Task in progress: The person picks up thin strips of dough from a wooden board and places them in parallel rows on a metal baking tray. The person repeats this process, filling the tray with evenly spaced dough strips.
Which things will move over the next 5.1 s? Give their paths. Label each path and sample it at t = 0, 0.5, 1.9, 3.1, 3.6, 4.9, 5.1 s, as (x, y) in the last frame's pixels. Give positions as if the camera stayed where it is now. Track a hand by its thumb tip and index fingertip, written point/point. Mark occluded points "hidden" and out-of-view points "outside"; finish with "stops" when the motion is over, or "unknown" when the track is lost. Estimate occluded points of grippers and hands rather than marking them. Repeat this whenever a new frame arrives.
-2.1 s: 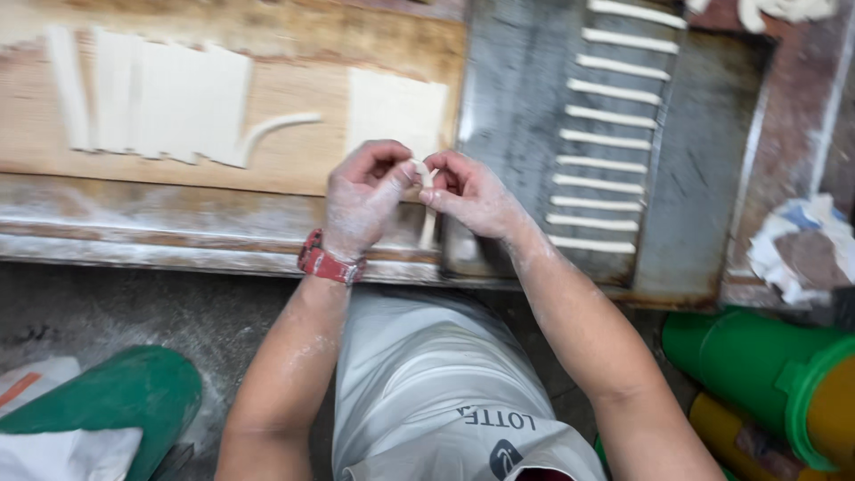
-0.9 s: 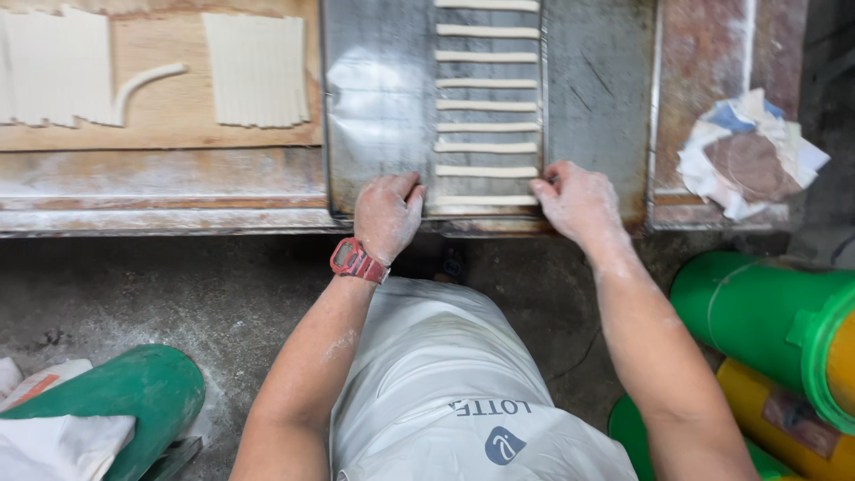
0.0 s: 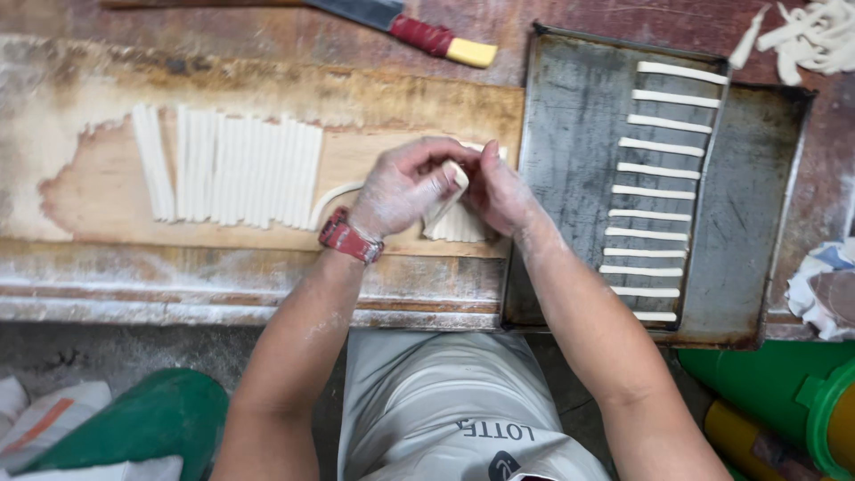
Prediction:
thin dough strip: (457, 176) (589, 53) stops
thin dough strip: hidden hidden (570, 97) (582, 82) stops
thin dough strip: hidden hidden hidden (433, 192) (577, 106) stops
thin dough strip: (329, 196) (329, 196) (329, 196) hidden hidden (567, 133) (558, 135)
left hand: (460, 174)/(467, 158) (553, 43)/(551, 46) (548, 83)/(549, 71) (444, 184)/(448, 170) (537, 103)/(535, 101) (534, 128)/(532, 123) (518, 131)/(514, 128)
right hand: (484, 144)/(437, 156) (624, 50)/(621, 61) (593, 109)/(595, 101) (416, 210)/(414, 183) (606, 108)/(610, 110) (593, 137)/(596, 140) (590, 141)/(600, 138)

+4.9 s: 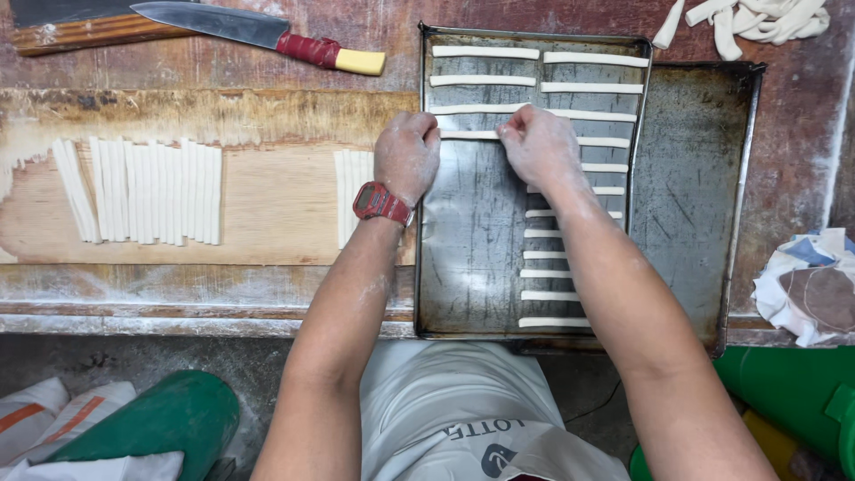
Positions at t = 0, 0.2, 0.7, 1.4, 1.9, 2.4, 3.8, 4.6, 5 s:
thin dough strip: hidden hidden (338, 195) (467, 160) stops
thin dough strip: hidden hidden hidden hidden (346, 195) (367, 245) (461, 196) stops
thin dough strip: hidden hidden hidden hidden hidden hidden (368, 253) (455, 228) (455, 228)
left hand: (437, 131)/(435, 126) (423, 135)/(421, 133) (335, 189)/(325, 187) (434, 155)/(432, 150) (350, 160)/(350, 155) (364, 203)/(364, 192) (365, 222)/(362, 212) (353, 157)/(355, 146) (362, 242)/(369, 237)
right hand: (497, 136)/(505, 138) (496, 140)/(513, 135) (356, 180)/(340, 166) (502, 158)/(510, 158) (365, 179)/(358, 169) (371, 242)/(366, 220) (364, 252)/(362, 227) (415, 189)/(421, 175) (358, 180)/(352, 163)

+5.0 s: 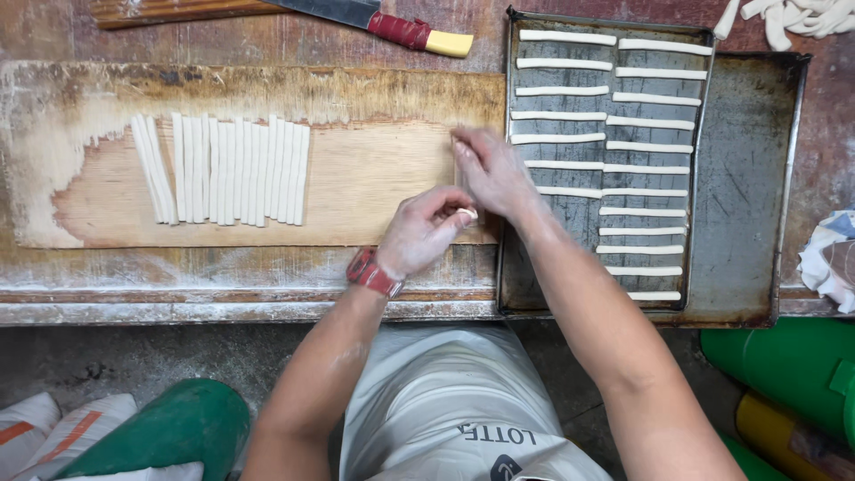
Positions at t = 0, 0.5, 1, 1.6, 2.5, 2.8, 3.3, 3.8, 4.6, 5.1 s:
thin dough strip: (466, 211) (556, 219) (559, 210) stops
thin dough strip: hidden hidden hidden (477, 219) (573, 228) stops
thin dough strip: hidden hidden hidden hidden (459, 172) (459, 173) (505, 234) (535, 254) (541, 246) (541, 246)
thin dough strip: (640, 249) (640, 249) (640, 249) (640, 249) (640, 249) (640, 249) (640, 249) (640, 249) (640, 249) (653, 276)
left hand: (466, 213)/(471, 209) (512, 208)/(511, 203) (453, 158)/(450, 150) (477, 225)/(481, 208) (455, 196)/(452, 187) (464, 138)/(459, 135) (487, 222)/(486, 213) (495, 247)/(494, 243) (535, 253)/(534, 249) (602, 275)/(600, 270)
right hand: (460, 152)/(450, 137) (566, 219)/(565, 216) (537, 179)/(546, 169) (473, 175)/(447, 167) (581, 196)/(590, 187) (477, 154)/(469, 140) (495, 258)/(487, 225) (567, 250)/(575, 248) (633, 230)/(630, 216) (663, 275)/(662, 260)

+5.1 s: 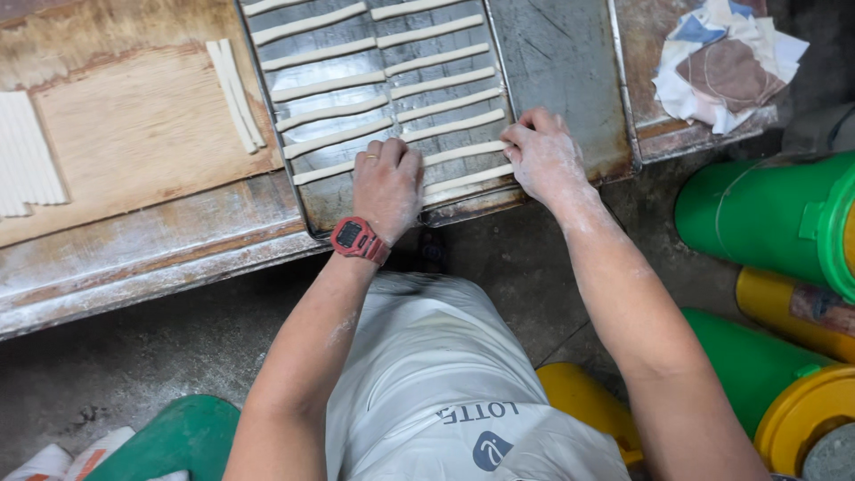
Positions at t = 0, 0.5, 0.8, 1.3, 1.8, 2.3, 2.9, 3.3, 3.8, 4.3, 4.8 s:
metal baking tray: (387, 73) (387, 73) (387, 73) (387, 73) (387, 73) (387, 73) (387, 73) (387, 73) (378, 53) (380, 36) (369, 43)
thin dough strip: (230, 98) (230, 98) (225, 104) (201, 176) (347, 195) (359, 200) stops
thin dough strip: (240, 94) (240, 94) (240, 94) (240, 94) (240, 94) (240, 94) (232, 155) (347, 218) (367, 228) stops
thin dough strip: (465, 152) (437, 138) stops
left hand: (423, 170)/(418, 165) (276, 136)/(267, 124) (215, 62)/(209, 33) (198, 180)/(192, 167) (312, 201)/(310, 196) (226, 87)/(224, 80) (206, 156)/(197, 143) (316, 222)/(314, 218) (314, 219)/(316, 207) (316, 223)/(296, 192) (315, 238)/(299, 209)
right hand: (510, 154)/(507, 139) (421, 119)/(418, 98) (242, 69)/(225, 59) (221, 129)/(206, 159) (385, 186)/(392, 184) (306, 123)/(314, 110) (254, 180)/(253, 154) (382, 208)/(392, 205) (483, 165)/(506, 144) (522, 139)/(529, 142) (509, 163)/(526, 174)

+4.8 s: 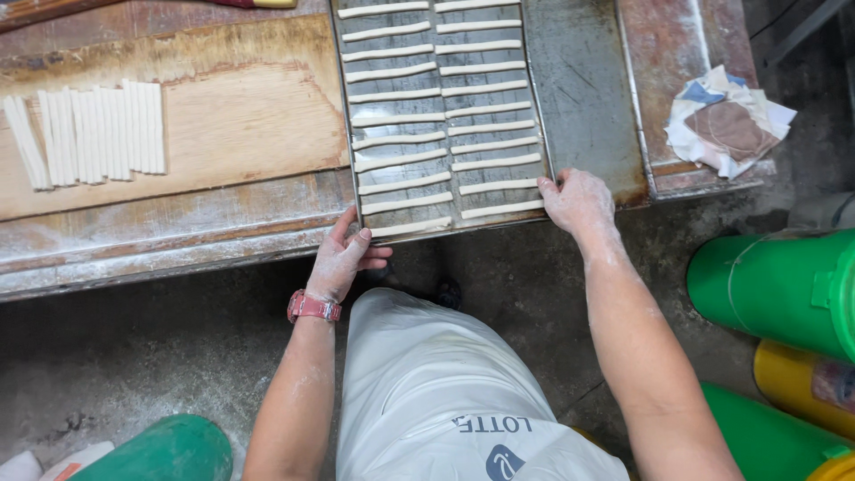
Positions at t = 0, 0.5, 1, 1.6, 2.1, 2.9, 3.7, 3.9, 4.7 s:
thin dough strip: (398, 119) (398, 119) (398, 119) (398, 119) (398, 119) (398, 119) (398, 119) (398, 119) (389, 101)
thin dough strip: (398, 139) (398, 139) (398, 139) (398, 139) (398, 139) (398, 139) (389, 121) (398, 132) (398, 132)
thin dough strip: (489, 108) (489, 108) (491, 104) (491, 74) stops
thin dough strip: (485, 87) (485, 87) (485, 87) (479, 104) (478, 130) stops
thin dough strip: (482, 67) (482, 67) (482, 67) (482, 67) (485, 61) (477, 26) stops
left hand: (366, 228)/(353, 207) (347, 144)/(343, 141) (457, 123)/(456, 115) (447, 100)/(448, 89) (447, 82)/(447, 69) (409, 54)/(403, 44) (353, 138)/(352, 127) (364, 149)/(361, 138) (354, 111)/(352, 105)
right hand: (543, 181)/(556, 195) (516, 134)/(523, 120) (530, 119)/(524, 108) (515, 105)/(510, 94) (515, 84)/(511, 74) (519, 53)/(521, 28) (433, 135)/(432, 126) (436, 141)/(434, 128) (432, 110)/(431, 100)

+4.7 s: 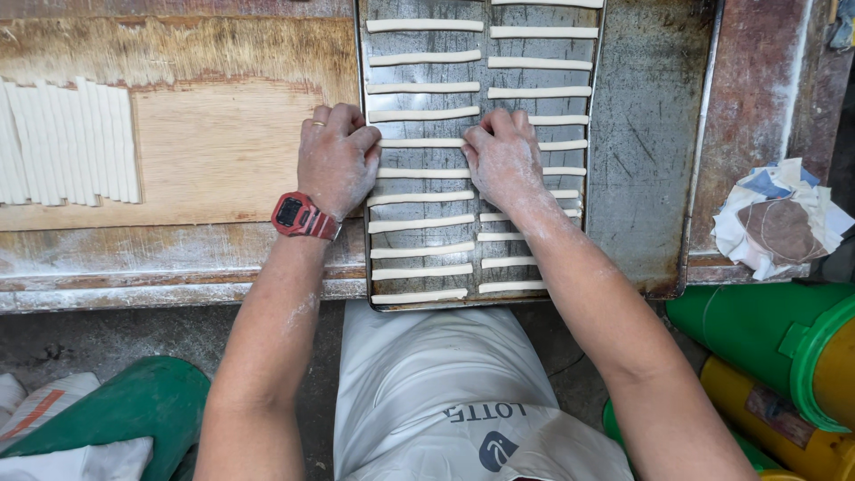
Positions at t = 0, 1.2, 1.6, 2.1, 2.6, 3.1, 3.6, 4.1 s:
thin dough strip: (428, 23) (428, 23) (426, 22) (438, 6) stops
thin dough strip: (425, 24) (428, 65) (433, 75) stops
thin dough strip: (422, 143) (430, 168) stops
left hand: (378, 148)/(377, 142) (381, 61)/(379, 53) (376, 36)/(372, 28) (382, 2)/outside outside outside (478, 51)/(480, 37) (481, 164)/(482, 150)
right hand: (468, 150)/(470, 138) (472, 64)/(472, 45) (471, 42)/(474, 20) (474, 12)/outside (561, 4)/outside (593, 21)/outside (594, 60)/(598, 36) (573, 157)/(574, 140)

